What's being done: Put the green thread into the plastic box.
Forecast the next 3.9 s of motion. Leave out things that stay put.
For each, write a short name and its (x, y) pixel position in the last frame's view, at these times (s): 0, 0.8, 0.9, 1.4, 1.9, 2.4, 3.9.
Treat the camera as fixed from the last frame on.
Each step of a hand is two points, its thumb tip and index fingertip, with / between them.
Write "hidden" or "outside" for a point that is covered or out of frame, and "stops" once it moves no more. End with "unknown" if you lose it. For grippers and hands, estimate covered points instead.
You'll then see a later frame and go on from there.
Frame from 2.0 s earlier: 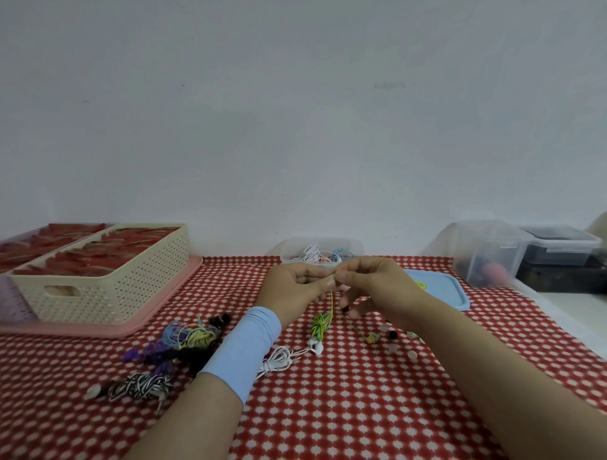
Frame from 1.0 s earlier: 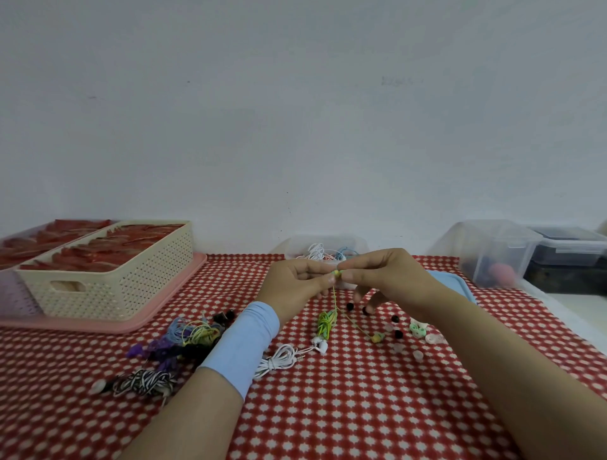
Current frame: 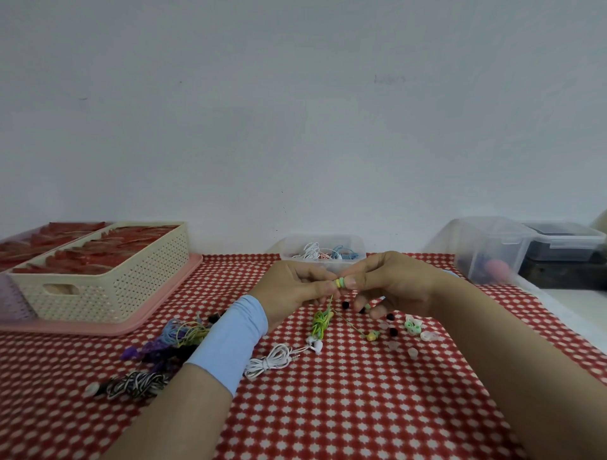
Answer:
left hand: (336, 289)/(343, 284) (329, 282)/(335, 283) (327, 281)/(334, 284) (330, 279)/(337, 287) (331, 283)/(335, 280) (336, 287)/(341, 280) (317, 295)/(312, 286)
right hand: (344, 286)/(334, 288) (338, 274)/(331, 271) (337, 280)/(331, 273) (334, 281)/(333, 279) (340, 277)/(330, 273) (341, 281)/(328, 279) (364, 286)/(355, 289)

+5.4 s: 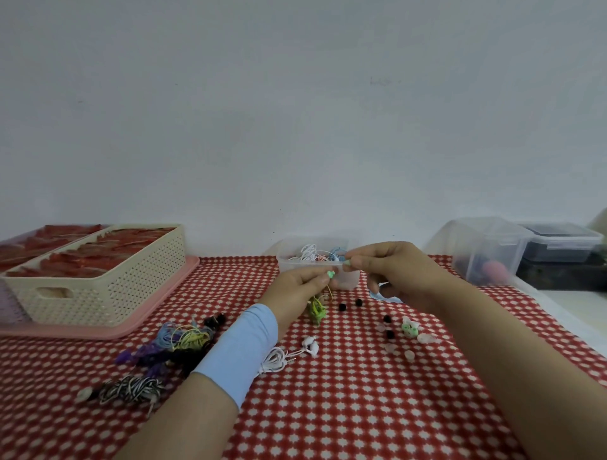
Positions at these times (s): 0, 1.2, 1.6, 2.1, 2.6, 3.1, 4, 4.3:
green earphone cord bundle: (318, 309) (323, 315) (325, 313) (324, 318) (316, 321) stops
left hand: (329, 275)/(340, 269) (331, 280)/(342, 276) (335, 278)/(345, 278) (337, 288)/(345, 286) (331, 287)/(335, 288) stops
right hand: (352, 264)/(344, 262) (342, 275)/(328, 277) (341, 272)/(332, 274) (347, 282)/(336, 282) (360, 298)/(358, 299) (410, 335)/(398, 330) (385, 313)/(383, 314) (355, 297)/(353, 300)

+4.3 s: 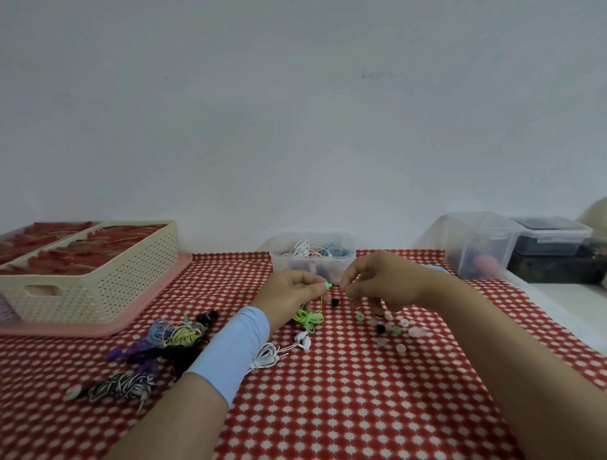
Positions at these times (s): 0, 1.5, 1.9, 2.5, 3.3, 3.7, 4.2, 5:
left hand: (324, 286)/(328, 287) (324, 281)/(333, 280) (323, 282)/(331, 284) (321, 276)/(329, 279) (325, 280)/(326, 276) (324, 286)/(321, 276) (326, 285)/(323, 275) (322, 270)/(331, 279)
right hand: (347, 292)/(345, 295) (333, 277)/(321, 278) (328, 278)/(320, 279) (328, 269)/(321, 269) (328, 278)/(326, 274) (325, 280)/(325, 274) (330, 265)/(326, 273) (335, 268)/(321, 263)

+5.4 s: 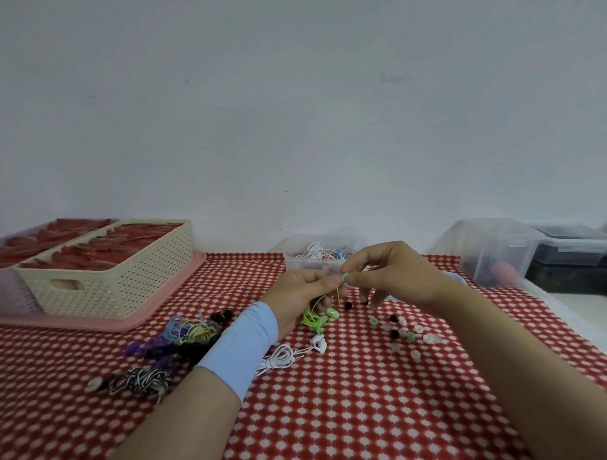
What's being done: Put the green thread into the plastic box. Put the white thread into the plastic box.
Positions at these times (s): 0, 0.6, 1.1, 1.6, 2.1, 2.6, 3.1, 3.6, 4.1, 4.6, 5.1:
green earphone cord bundle: (315, 320) (316, 321) (316, 319) (305, 306) (306, 294) (317, 212) (309, 250) (302, 251) stops
white earphone cord bundle: (282, 357) (282, 357) (282, 357) (282, 357) (282, 357) (282, 357) (282, 357) (282, 357) (280, 357) (313, 291) (313, 321)
left hand: (340, 279)/(346, 284) (342, 290)/(345, 283) (342, 287)/(344, 277) (308, 312)/(303, 284) (297, 303)/(303, 286) (310, 221)/(313, 208) (301, 249)/(300, 256) (233, 292)/(240, 287) (210, 347)/(220, 312) (301, 281)/(305, 280) (299, 315)/(305, 310)
right hand: (346, 278)/(341, 274) (343, 283)/(331, 281) (345, 278)/(335, 277) (337, 305)/(329, 295) (330, 312)/(330, 315) (341, 224)/(340, 226) (323, 246)/(317, 249) (250, 289)/(237, 293) (272, 371)/(266, 350) (306, 291)/(310, 267) (341, 309)/(333, 312)

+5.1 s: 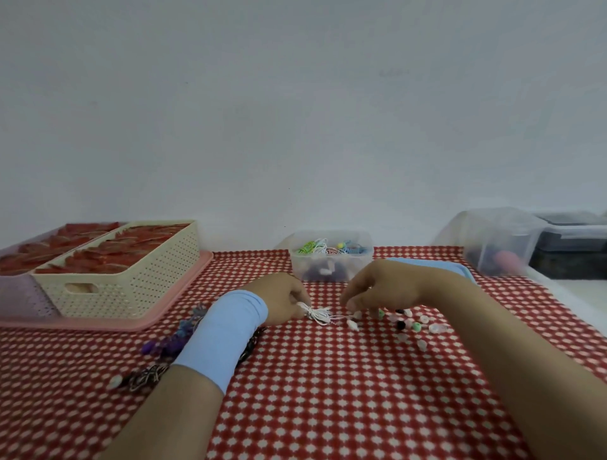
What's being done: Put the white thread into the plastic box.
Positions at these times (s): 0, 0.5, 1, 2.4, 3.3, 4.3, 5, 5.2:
white earphone cord bundle: (321, 315) (354, 325) (354, 320) (332, 312) (336, 308) (337, 313) stops
left hand: (307, 310)/(313, 305) (356, 316)/(362, 312) (358, 292)/(368, 289) (345, 281)/(352, 281) (345, 274)/(351, 274) (342, 277)/(350, 278) (345, 279)/(353, 275) (349, 288)/(357, 285)
right hand: (348, 303)/(340, 305) (405, 314)/(398, 308) (384, 289)/(375, 286) (349, 277)/(339, 279) (351, 270)/(343, 266) (347, 276)/(343, 276) (350, 276)/(340, 276) (353, 288)/(346, 287)

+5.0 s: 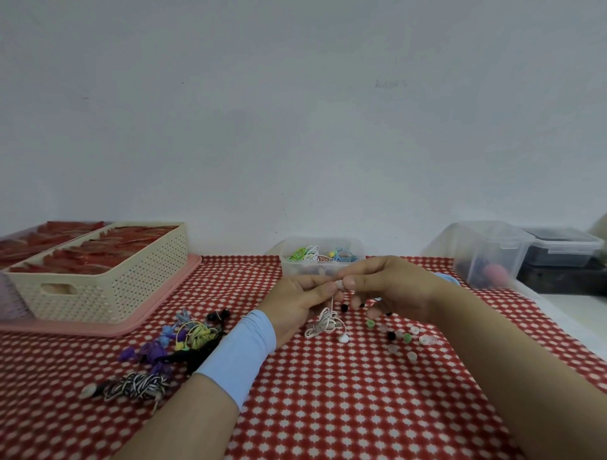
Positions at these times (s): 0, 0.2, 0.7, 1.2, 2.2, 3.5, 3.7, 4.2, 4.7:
white earphone cord bundle: (325, 322) (326, 326) (327, 327) (336, 324) (329, 321) (328, 327) (330, 327) (319, 321) (345, 320)
left hand: (337, 287)/(345, 284) (340, 296)/(348, 293) (337, 293)/(346, 294) (341, 292)/(341, 287) (339, 290)/(338, 280) (338, 293)/(340, 288) (338, 292)/(340, 289) (315, 304)/(313, 305) (350, 307)/(355, 302)
right hand: (342, 285)/(332, 283) (344, 297)/(338, 295) (342, 294)/(333, 294) (344, 287)/(341, 285) (351, 277)/(339, 280) (343, 290)/(335, 290) (342, 291)/(336, 290) (380, 308)/(377, 308) (414, 331)/(409, 324)

